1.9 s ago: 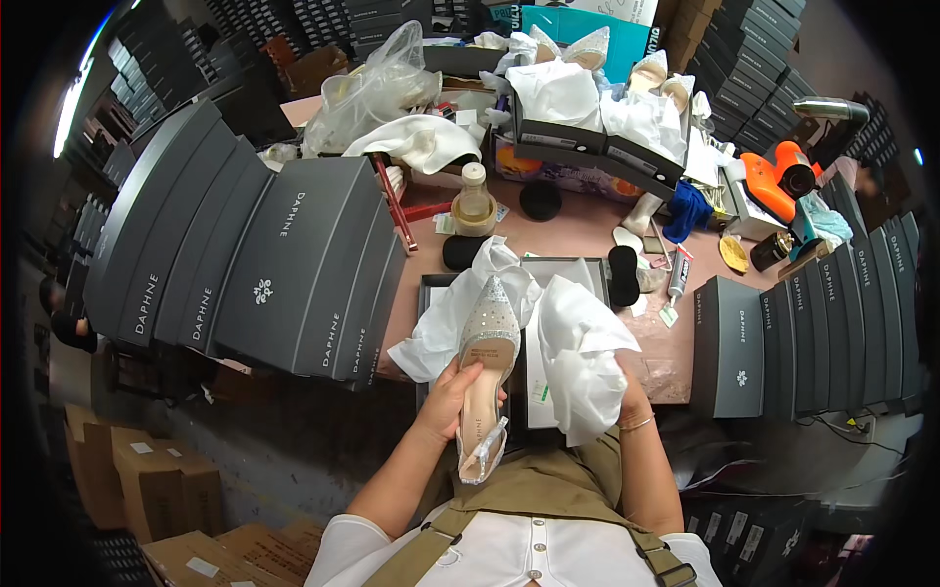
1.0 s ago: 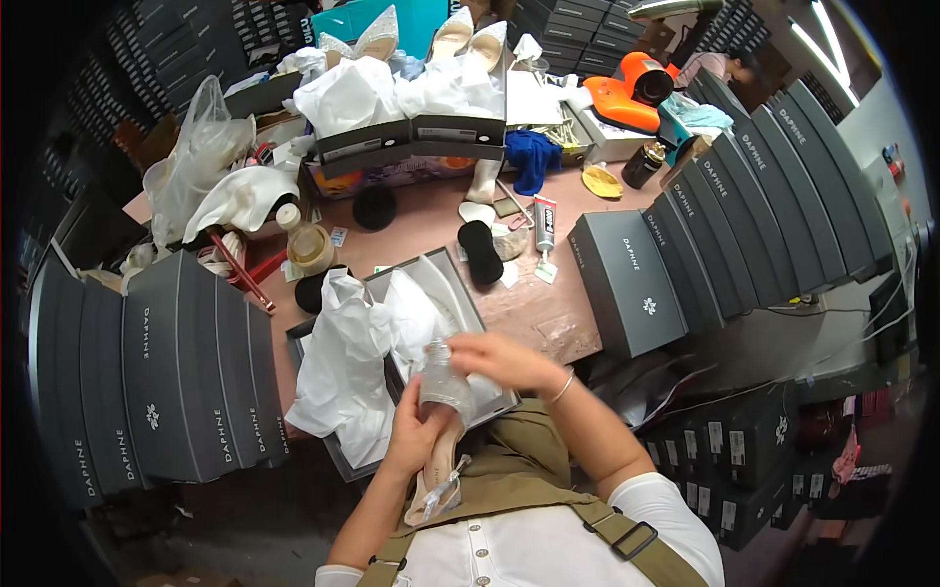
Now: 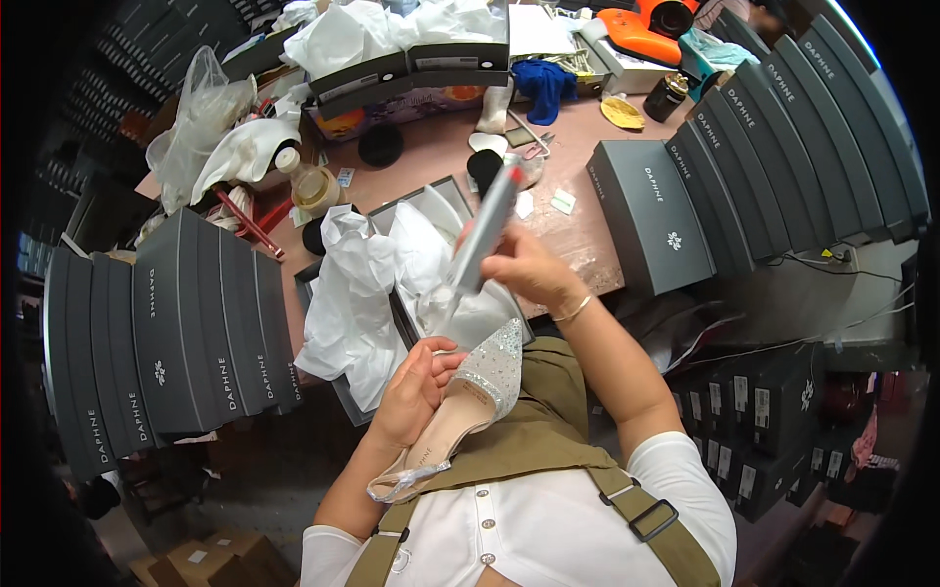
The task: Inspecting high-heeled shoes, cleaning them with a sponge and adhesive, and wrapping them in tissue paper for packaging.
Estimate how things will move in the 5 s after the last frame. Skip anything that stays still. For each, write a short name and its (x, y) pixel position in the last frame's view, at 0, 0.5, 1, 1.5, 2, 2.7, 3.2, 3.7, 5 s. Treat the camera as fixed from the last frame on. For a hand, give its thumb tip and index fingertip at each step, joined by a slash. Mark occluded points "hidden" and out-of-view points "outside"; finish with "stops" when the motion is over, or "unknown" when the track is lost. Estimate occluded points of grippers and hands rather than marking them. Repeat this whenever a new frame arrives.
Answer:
silver rhinestone high-heeled shoe: (461, 408) (459, 415) (457, 411) (457, 410) (456, 409) (454, 407) (422, 401) (381, 350) (410, 337)
B-6000 glue tube: (488, 227) (510, 219) (596, 379) (580, 378) (577, 376) (605, 312) (581, 230) (573, 223) (573, 223)
small white glue cap: (444, 317) (437, 370) (432, 372) (434, 371) (433, 370) (431, 369) (405, 418) (370, 363) (405, 345)
left hand: (425, 350)/(454, 350) (425, 369)/(442, 392) (420, 369)/(440, 396) (424, 370)/(442, 398) (423, 369)/(443, 396) (420, 368)/(438, 393) (397, 414)/(424, 428) (362, 361)/(387, 374) (398, 343)/(416, 354)
right hand: (477, 269)/(462, 235) (516, 221)/(495, 218) (563, 418)/(575, 352) (535, 405)/(555, 350) (532, 407)/(549, 350) (612, 330)/(585, 298) (571, 229)/(571, 235) (558, 119)/(572, 115) (457, 194)/(441, 184)

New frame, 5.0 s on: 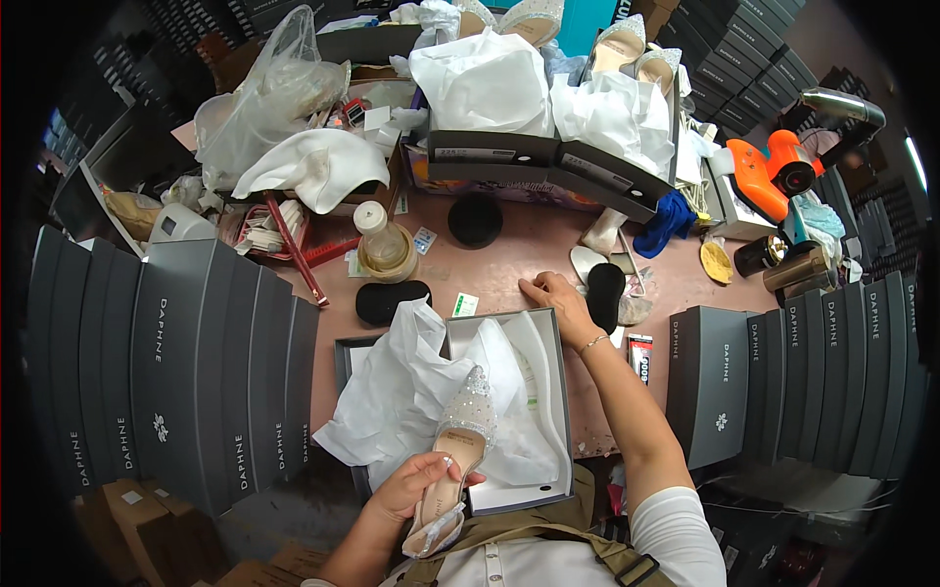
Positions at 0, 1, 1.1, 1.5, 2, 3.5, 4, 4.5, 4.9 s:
silver rhinestone high-heeled shoe: (455, 458) (477, 513) stops
small white glue cap: (446, 462) (473, 515) (475, 516) hidden hidden hidden hidden hidden hidden
left hand: (441, 462)/(456, 476) (470, 515)/(486, 525) (472, 516)/(489, 525) (474, 517)/(492, 526) (477, 518)/(493, 526) (473, 516)/(489, 528) (476, 516)/(492, 526) stops
right hand: (537, 302)/(524, 284) (527, 493)/(518, 469) (525, 496)/(518, 472) (520, 496)/(514, 473) (518, 495)/(514, 472) (515, 495)/(508, 474) (522, 489)/(510, 469) (522, 489)/(514, 465) (513, 492)/(513, 467)

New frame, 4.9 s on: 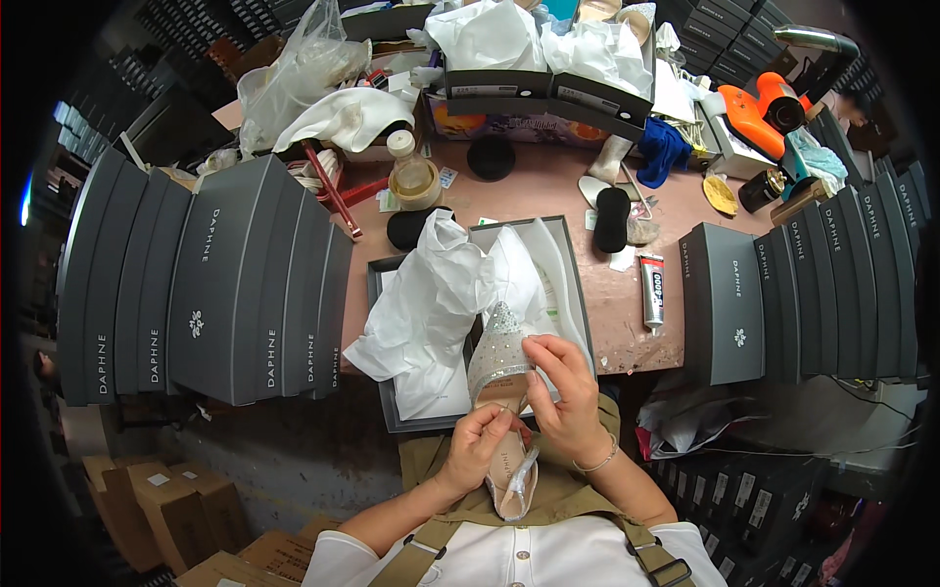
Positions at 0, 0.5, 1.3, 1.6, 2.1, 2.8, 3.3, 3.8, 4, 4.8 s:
silver rhinestone high-heeled shoe: (504, 402) (504, 403) (457, 375) (424, 318) (395, 286) stops
B-6000 glue tube: (652, 291) (652, 291) (652, 291) (652, 291) (652, 291) (652, 291) (652, 291) (652, 291) (652, 291) (670, 176)
small white glue cap: hidden hidden hidden hidden hidden (542, 322) (565, 284) (580, 258) stops
white fabric shoe bag: (519, 288) (519, 288) (519, 288) (519, 288) (518, 296) (701, 302) (700, 355) (455, 341) (413, 346) (483, 361)
left hand: (505, 414)/(521, 429) (497, 409)/(512, 427) (457, 378)/(472, 391) (423, 316)/(436, 327) (382, 295)/(393, 301) (547, 333)/(544, 328) (626, 304)/(625, 268) (349, 324)/(390, 299) (317, 340)/(359, 308) (382, 325)/(416, 300)
right hand: (534, 375)/(531, 342) (541, 369)/(539, 338) (561, 355)/(561, 321) (538, 372)/(534, 348) (524, 360)/(531, 326) (699, 339)/(695, 314) (680, 399)/(682, 379) (487, 436)/(478, 423) (643, 332)/(638, 310) (666, 169)/(678, 171)

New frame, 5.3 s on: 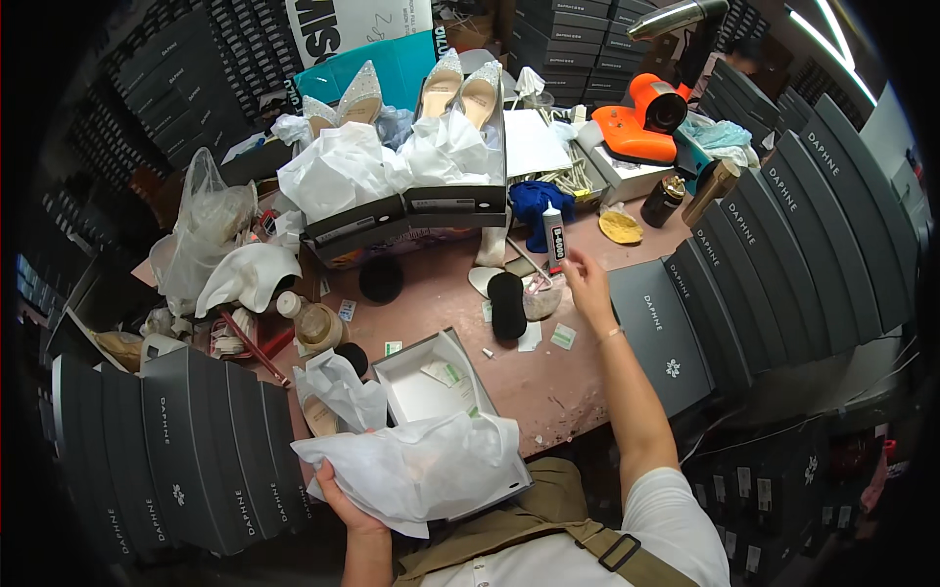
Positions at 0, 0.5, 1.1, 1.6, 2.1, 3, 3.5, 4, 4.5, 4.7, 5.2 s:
silver rhinestone high-heeled shoe: hidden hidden hidden (598, 456) (547, 401) (472, 429) (469, 417) (471, 431) (447, 455) (469, 489) (463, 507)
white fabric shoe bag: (414, 468) (389, 510) (399, 532) (449, 467) (453, 448) (475, 468) stops
crumpled white tissue paper: hidden hidden hidden hidden (510, 357) (447, 380) (446, 379) (446, 398) (408, 412) (423, 431) (417, 475)
left hand: (322, 459)/(354, 431) (299, 482)/(324, 455) (287, 485)/(309, 455) (365, 451)/(370, 408) (447, 480)/(442, 466) (466, 452)/(463, 437) (467, 432)/(470, 424) (475, 451)/(469, 426) (426, 439)/(460, 429) (413, 462)/(462, 443) (401, 471)/(455, 458)
right hand: (564, 264)/(569, 254) (490, 479)/(488, 469) (476, 529)/(465, 472) (623, 461)/(596, 433) (575, 456)/(582, 425) (562, 183)/(565, 184) (575, 220)/(571, 212) (505, 507)/(486, 440) (492, 520)/(475, 466) (454, 466)/(453, 454) (472, 479)/(464, 472)

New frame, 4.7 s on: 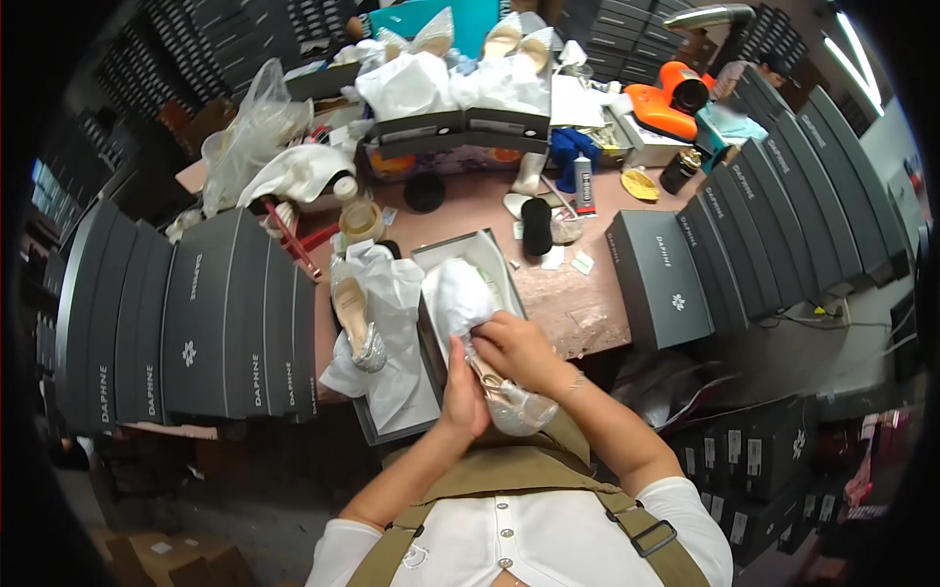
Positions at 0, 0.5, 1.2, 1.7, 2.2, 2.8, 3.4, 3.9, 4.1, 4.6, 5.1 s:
silver rhinestone high-heeled shoe: (492, 374) (481, 398) (473, 396) (447, 364) (460, 407) (421, 428) (436, 436) (419, 424) (416, 413) (423, 388) (440, 391)
crumpled white tissue paper: (464, 298) (462, 321) (474, 273) (471, 302) stops
left hand: (444, 337)/(490, 329) (428, 352)/(479, 349) (435, 361)/(498, 375) (391, 351)/(453, 336) (404, 369)/(446, 344) (412, 417)/(445, 430) (432, 432)/(457, 439) (427, 418)/(439, 442) (421, 408)/(435, 440) (434, 375)/(453, 391) (445, 362)/(470, 379)
right hand: (482, 347)/(482, 336) (505, 345)/(498, 338) (507, 263)/(502, 254) (478, 377)/(459, 358) (407, 370)/(412, 342) (475, 382)/(462, 332) (483, 387)/(463, 360) (450, 371)/(435, 342) (441, 354)/(427, 325) (469, 347)/(457, 323) (443, 430)/(466, 413)

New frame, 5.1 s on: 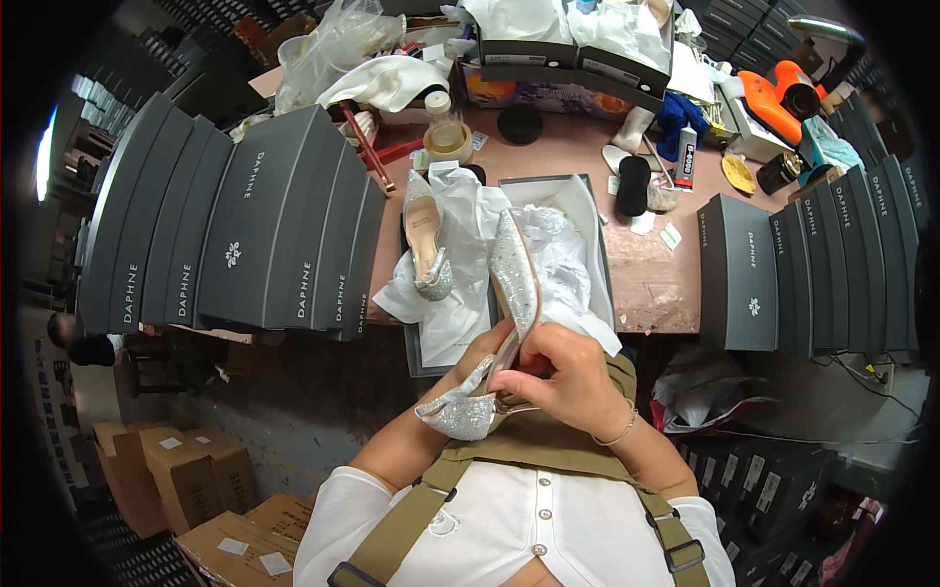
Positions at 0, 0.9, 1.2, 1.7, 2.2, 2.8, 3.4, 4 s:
silver rhinestone high-heeled shoe: (505, 336) (478, 320) (505, 309) (537, 307) (551, 319) (547, 323) (514, 312) (474, 300)
white cleaning cloth: (383, 82) (383, 82) (383, 82) (383, 82) (383, 82) (383, 82) (400, 86) (609, 35)
left hand: (516, 305)/(539, 330) (489, 362)/(506, 341) (519, 348)/(532, 327) (544, 337)/(552, 316) (555, 347)/(556, 325) (549, 351)/(553, 330) (531, 349)/(542, 337) (497, 340)/(504, 316)
right hand: (500, 381)/(529, 367) (609, 298)/(609, 295) (631, 253)/(630, 253) (587, 255)/(593, 252) (589, 245)/(594, 244) (447, 86)/(449, 75) (367, 79)/(368, 79) outside

